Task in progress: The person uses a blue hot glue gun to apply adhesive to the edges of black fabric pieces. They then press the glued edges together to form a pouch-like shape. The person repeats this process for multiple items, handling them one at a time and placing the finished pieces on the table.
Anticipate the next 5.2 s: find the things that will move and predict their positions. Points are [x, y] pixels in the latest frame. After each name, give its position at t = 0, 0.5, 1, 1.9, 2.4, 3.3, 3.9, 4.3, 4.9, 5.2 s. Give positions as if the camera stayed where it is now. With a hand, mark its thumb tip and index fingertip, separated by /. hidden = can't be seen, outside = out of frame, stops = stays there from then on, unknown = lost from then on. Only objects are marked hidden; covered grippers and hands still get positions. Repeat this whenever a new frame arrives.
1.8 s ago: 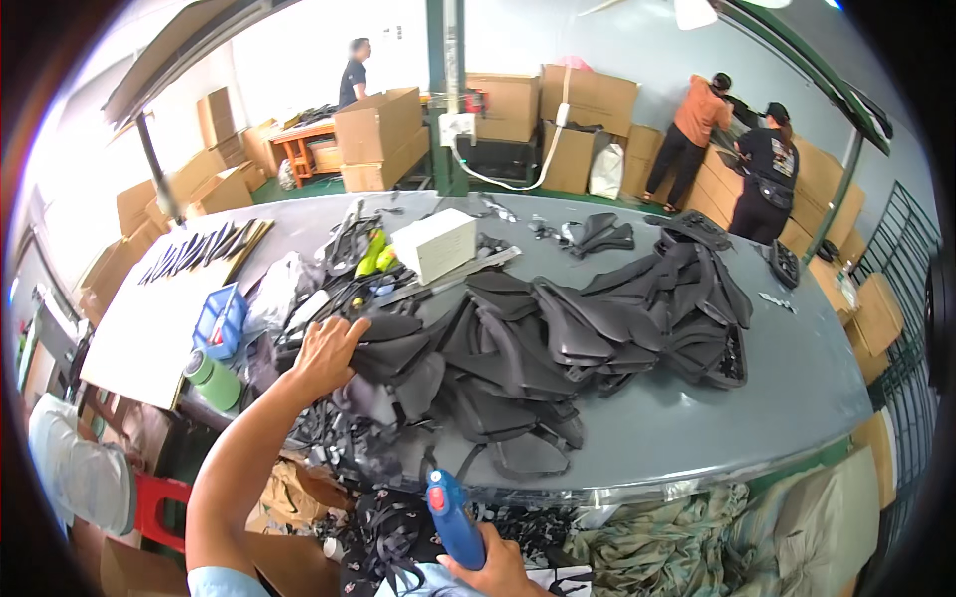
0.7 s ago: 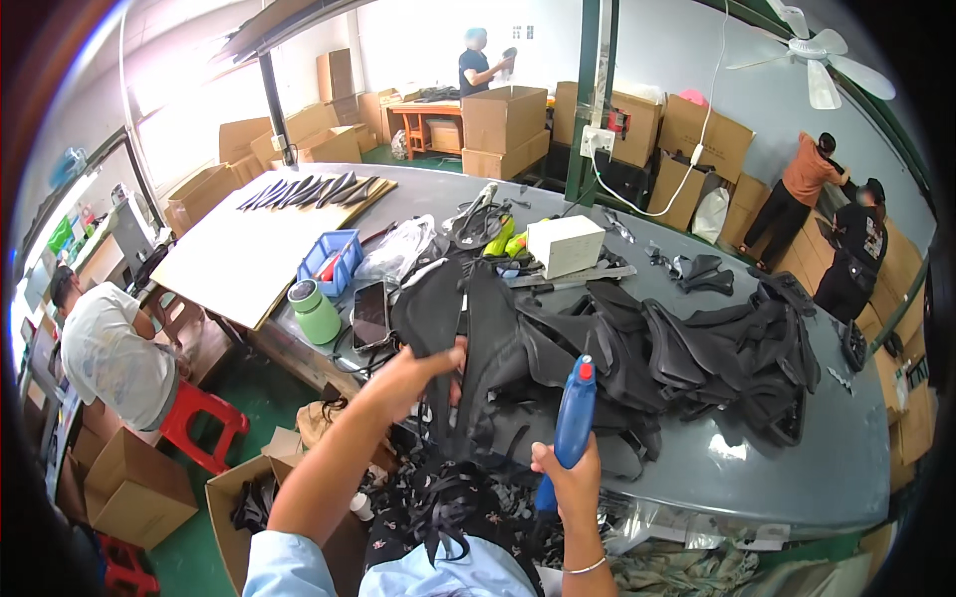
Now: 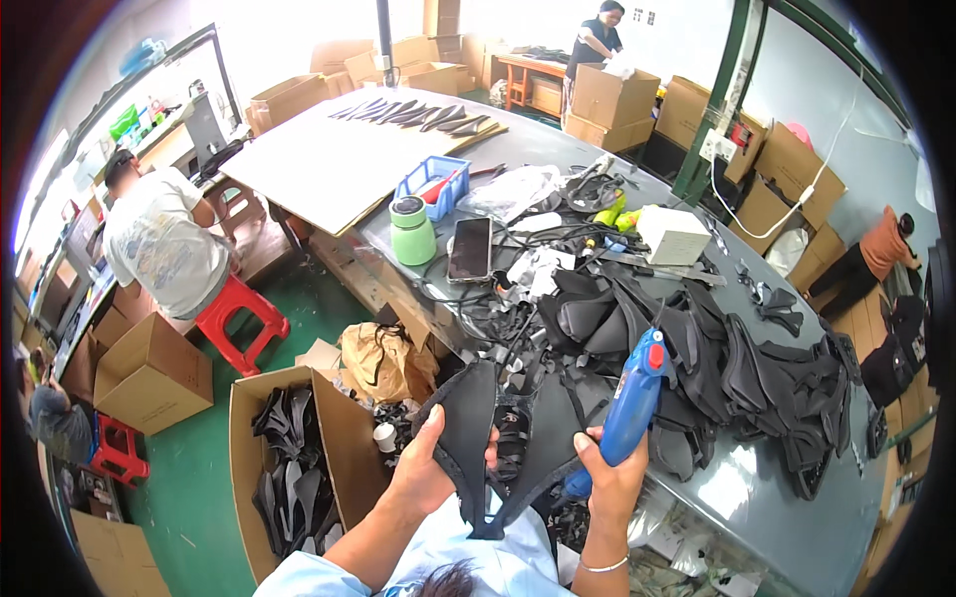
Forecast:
blue glue gun with red switch: [632, 400] [488, 481] [485, 488] [618, 398] [524, 469] [509, 484] [507, 485] [501, 486] [500, 486] [488, 493]
black V-shaped fabric piece: [500, 445] [427, 399] [451, 408] [487, 477] [378, 446] [346, 428] [346, 425] [341, 441] [327, 373] [389, 378]
left hand: [430, 405]/[484, 417] [382, 480]/[431, 400] [401, 505]/[442, 420] [525, 553]/[546, 541] [382, 435]/[429, 381] [380, 419]/[421, 386] [417, 426]/[421, 394] [426, 425]/[424, 397] [441, 438]/[448, 411] [449, 444]/[466, 421]
right hand: [580, 440]/[611, 416] [465, 534]/[507, 496] [462, 544]/[503, 503] [547, 464]/[589, 422] [490, 529]/[535, 488] [501, 531]/[535, 496] [505, 524]/[534, 496] [492, 536]/[527, 496] [503, 527]/[529, 496] [485, 545]/[517, 504]

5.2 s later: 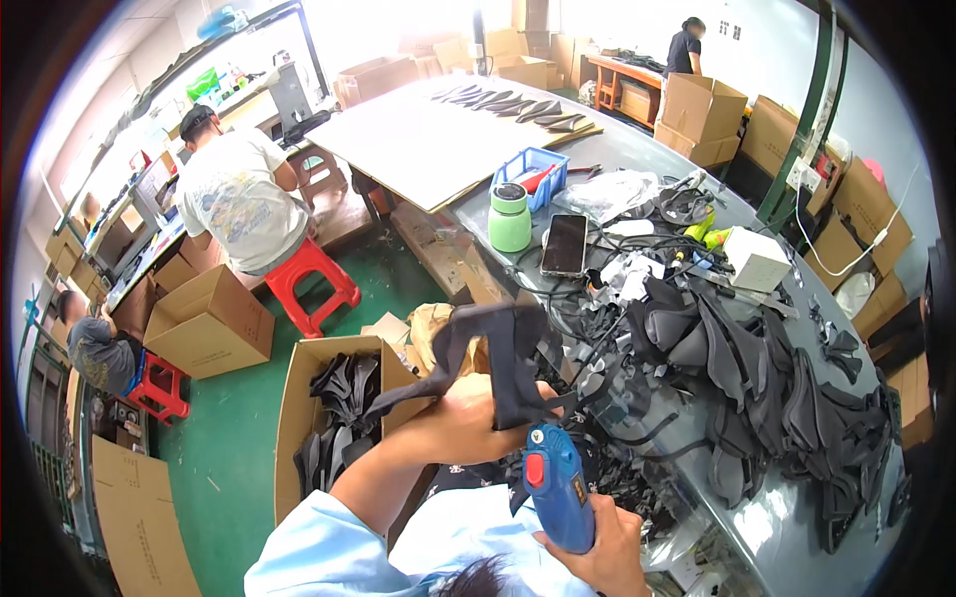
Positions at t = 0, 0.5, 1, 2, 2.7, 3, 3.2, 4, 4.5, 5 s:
blue glue gun with red switch: [559, 487] [574, 493] [549, 487] [585, 476] [558, 488] [553, 485] [561, 477] [609, 450] [557, 495] [559, 486]
black V-shaped fabric piece: [485, 355] [491, 422] [483, 406] [429, 390] [412, 355] [435, 361] [431, 337] [481, 381] [461, 369] [463, 396]
left hand: [535, 431]/[557, 409] [548, 455]/[562, 429] [507, 378]/[546, 340] [527, 412]/[540, 396] [522, 433]/[544, 412] [538, 437]/[563, 417] [525, 424]/[553, 379] [477, 333]/[482, 308] [483, 340]/[487, 309] [495, 372]/[498, 339]
right hand: [542, 538]/[585, 501] [536, 552]/[584, 505] [532, 537]/[568, 495] [558, 533]/[604, 495] [563, 534]/[590, 502] [549, 532]/[580, 502] [546, 525]/[583, 495] [568, 505]/[609, 478] [545, 538]/[580, 511] [532, 539]/[576, 508]

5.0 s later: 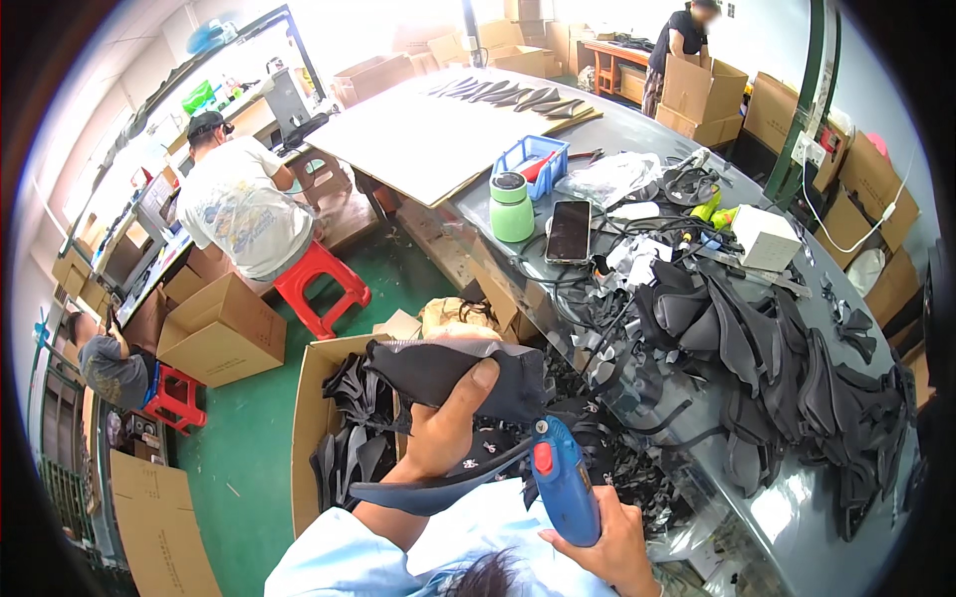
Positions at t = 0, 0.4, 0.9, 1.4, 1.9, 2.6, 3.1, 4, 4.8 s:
blue glue gun with red switch: [565, 481] [568, 476] [565, 469] [561, 476] [622, 433] [684, 404] [635, 414] [581, 460] [580, 470]
black V-shaped fabric piece: [456, 396] [459, 412] [469, 414] [502, 413] [536, 484] [533, 438] [523, 428] [453, 387] [440, 380]
left hand: [487, 369]/[488, 335] [502, 390]/[491, 357] [517, 404]/[512, 366] [527, 429]/[549, 390] [557, 501]/[580, 457] [535, 450]/[563, 432] [542, 436]/[565, 429] [452, 410]/[479, 370] [442, 387]/[478, 365]
right hand: [540, 535]/[584, 502] [538, 534]/[587, 497] [552, 521]/[590, 485] [553, 526]/[590, 489] [569, 495]/[615, 461] [624, 451]/[663, 430] [605, 468]/[643, 435] [549, 516]/[597, 474] [582, 505]/[610, 483]

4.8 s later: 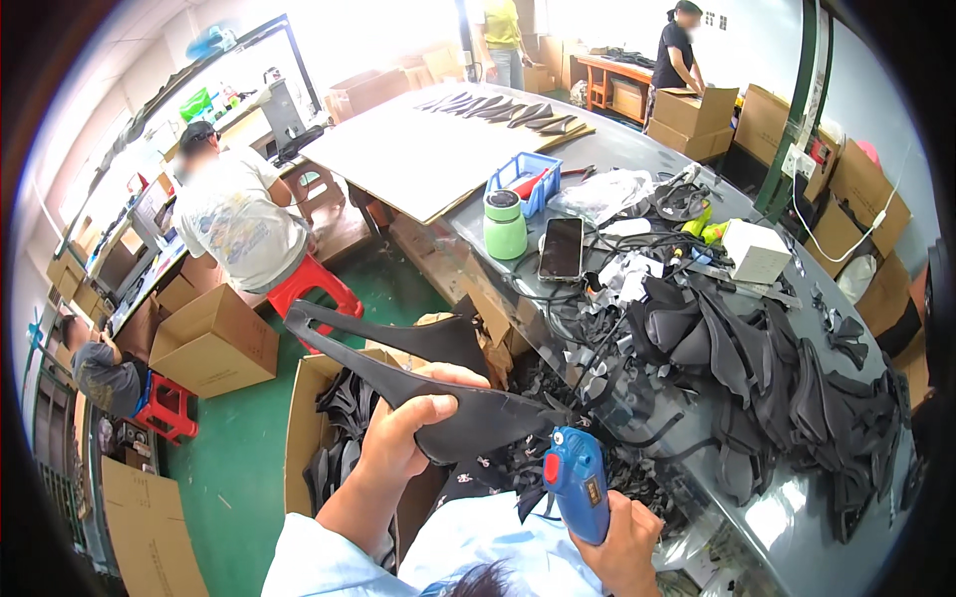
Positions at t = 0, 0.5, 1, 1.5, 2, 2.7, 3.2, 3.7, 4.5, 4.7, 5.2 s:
blue glue gun with red switch: [577, 484] [557, 490] [570, 487] [560, 476] [632, 486] [656, 464] [722, 440] [653, 430] [554, 480] [550, 482] [577, 469]
black V-shaped fabric piece: [441, 396] [424, 382] [324, 438] hidden hidden hidden hidden hidden hidden hidden hidden
black V-shaped fabric piece: hidden hidden hidden [715, 355] [715, 355] [730, 387] [668, 373] [577, 467] [505, 388] [517, 391] [529, 446]
left hand: [443, 402]/[477, 382] [483, 430]/[500, 406] [321, 434]/[327, 435] [418, 417]/[421, 416] [707, 336]/[679, 313] [731, 393]/[707, 355] [649, 409]/[644, 399] [551, 453]/[550, 413] [485, 429]/[474, 390] [497, 443]/[483, 404] [522, 455]/[522, 425]
right hand: [579, 518]/[606, 495] [564, 533]/[591, 499] [559, 534]/[590, 501] [553, 520]/[585, 496] [607, 517]/[641, 504] [614, 497]/[653, 481] [670, 455]/[697, 458] [618, 477]/[643, 454] [533, 526]/[571, 495] [528, 529]/[567, 498] [548, 519]/[593, 491]

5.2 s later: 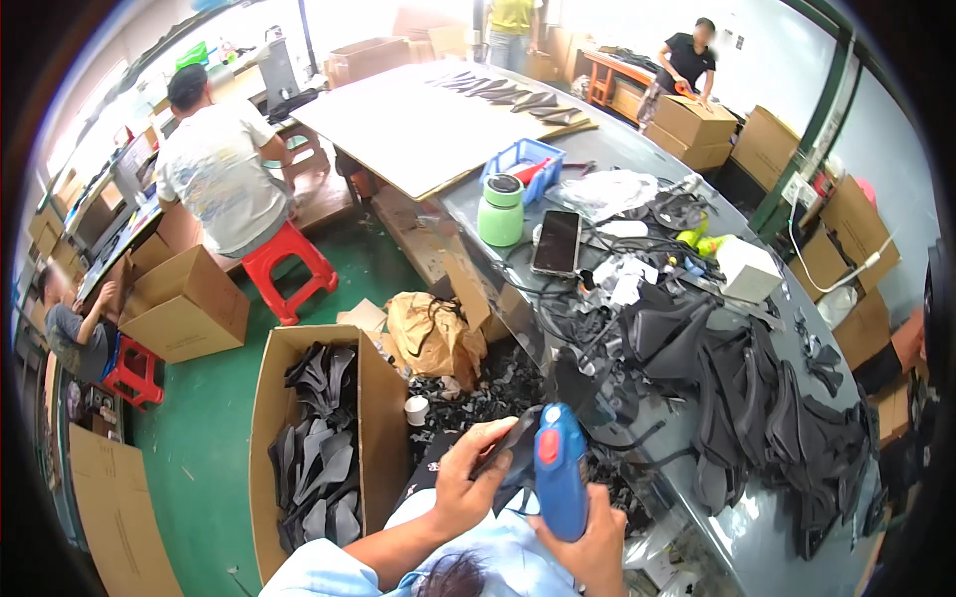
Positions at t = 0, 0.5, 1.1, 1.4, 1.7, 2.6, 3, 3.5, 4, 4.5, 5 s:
blue glue gun with red switch: [560, 472] [685, 424] [574, 470] [544, 480] [549, 481] [551, 481] [549, 482] [548, 480] [542, 486] [555, 485] [562, 463]
black V-shaped fabric piece: [515, 448] [562, 466] [444, 421] [420, 433] [410, 434] [405, 411] [402, 420] [396, 387] [466, 349] [474, 412] [491, 416]
left hand: [507, 456]/[509, 425] [548, 536]/[555, 538] [441, 410]/[500, 367] [423, 421]/[479, 374] [446, 420]/[499, 383] [490, 406]/[496, 370] [492, 410]/[489, 373] [507, 416]/[516, 386] [515, 436]/[542, 413] [534, 458]/[546, 434] [513, 428]/[545, 399]
right hand: [530, 521]/[576, 495] [613, 463]/[650, 445] [526, 527]/[579, 488] [510, 538]/[560, 497] [519, 535]/[568, 497] [546, 520]/[578, 494] [535, 528]/[574, 496] [534, 529]/[575, 496] [530, 538]/[568, 501] [519, 553]/[567, 506] [520, 524]/[570, 479]

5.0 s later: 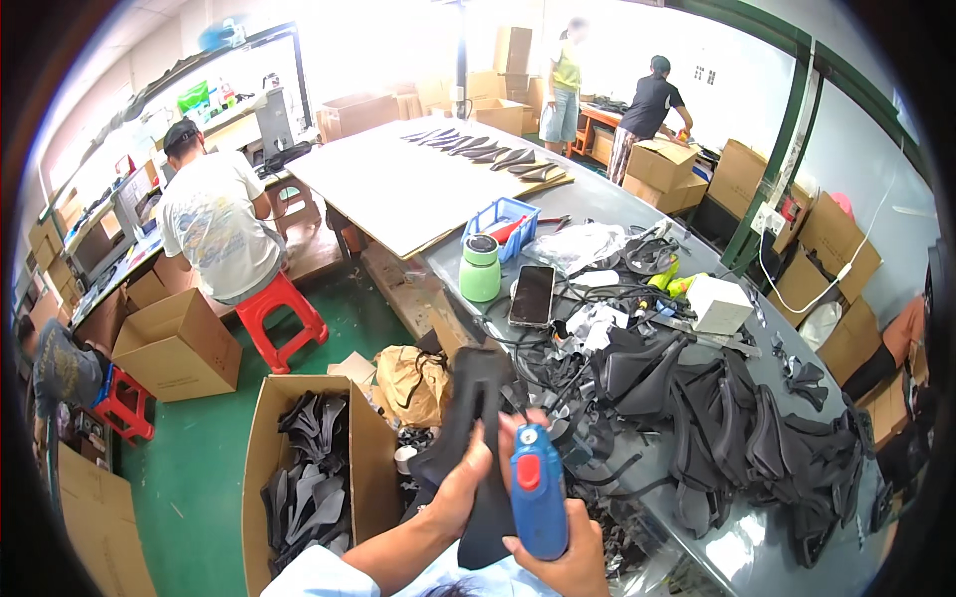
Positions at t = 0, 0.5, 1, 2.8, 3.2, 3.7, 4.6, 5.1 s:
blue glue gun with red switch: [538, 491] [533, 507] [531, 510] [520, 515] [518, 513] [521, 508] [518, 522] [645, 442]
black V-shaped fabric piece: [471, 448] [396, 467] [399, 473] [425, 431] [423, 448] [431, 457] [429, 517] [510, 481]
left hand: [489, 458]/[519, 434] [459, 428]/[462, 402] [482, 449]/[488, 424] [432, 410]/[426, 378] [451, 442]/[437, 409] [465, 451]/[458, 418] [478, 494]/[501, 458] [513, 533]/[545, 492]
right hand: [502, 547]/[546, 505] [512, 558]/[555, 520] [511, 562]/[549, 525] [506, 561]/[544, 531] [496, 561]/[535, 529] [504, 553]/[540, 524] [514, 565]/[544, 531] [578, 489]/[612, 470]

